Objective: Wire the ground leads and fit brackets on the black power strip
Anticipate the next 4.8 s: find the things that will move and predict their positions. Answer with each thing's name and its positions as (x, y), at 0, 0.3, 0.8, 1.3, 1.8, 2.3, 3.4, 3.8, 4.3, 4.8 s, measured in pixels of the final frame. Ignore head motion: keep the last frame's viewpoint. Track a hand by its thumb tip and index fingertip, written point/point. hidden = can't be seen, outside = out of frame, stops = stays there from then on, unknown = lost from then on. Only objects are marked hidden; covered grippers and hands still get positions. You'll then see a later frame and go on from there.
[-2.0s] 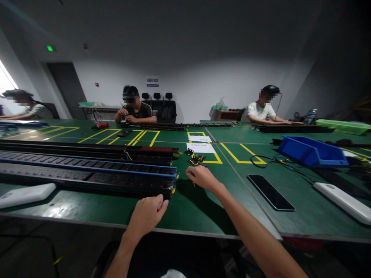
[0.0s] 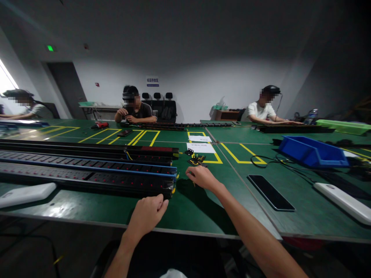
right hand: (189, 174)/(187, 175) (189, 174)/(188, 175) (189, 175)/(188, 177) (190, 173)/(188, 176) (188, 176)/(187, 178) (185, 181)/(186, 177) (182, 175)/(188, 178) stops

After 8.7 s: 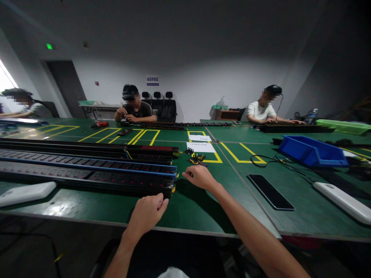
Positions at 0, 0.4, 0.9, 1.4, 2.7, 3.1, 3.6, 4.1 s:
short yellow-green ground wire: hidden hidden hidden hidden (191, 175) (190, 174) (175, 175) (171, 168)
left hand: (165, 200)/(158, 209) (165, 200)/(158, 209) (165, 200)/(159, 209) (165, 200)/(158, 209) (181, 182)/(180, 182) (185, 178)/(188, 178) (174, 173)/(171, 176) (169, 166)/(166, 170)
right hand: (184, 174)/(187, 177) (184, 174)/(188, 178) (184, 174)/(188, 178) (184, 174)/(188, 178) (187, 162)/(182, 168) (191, 159)/(182, 165) (193, 156)/(188, 162) (193, 158)/(190, 166)

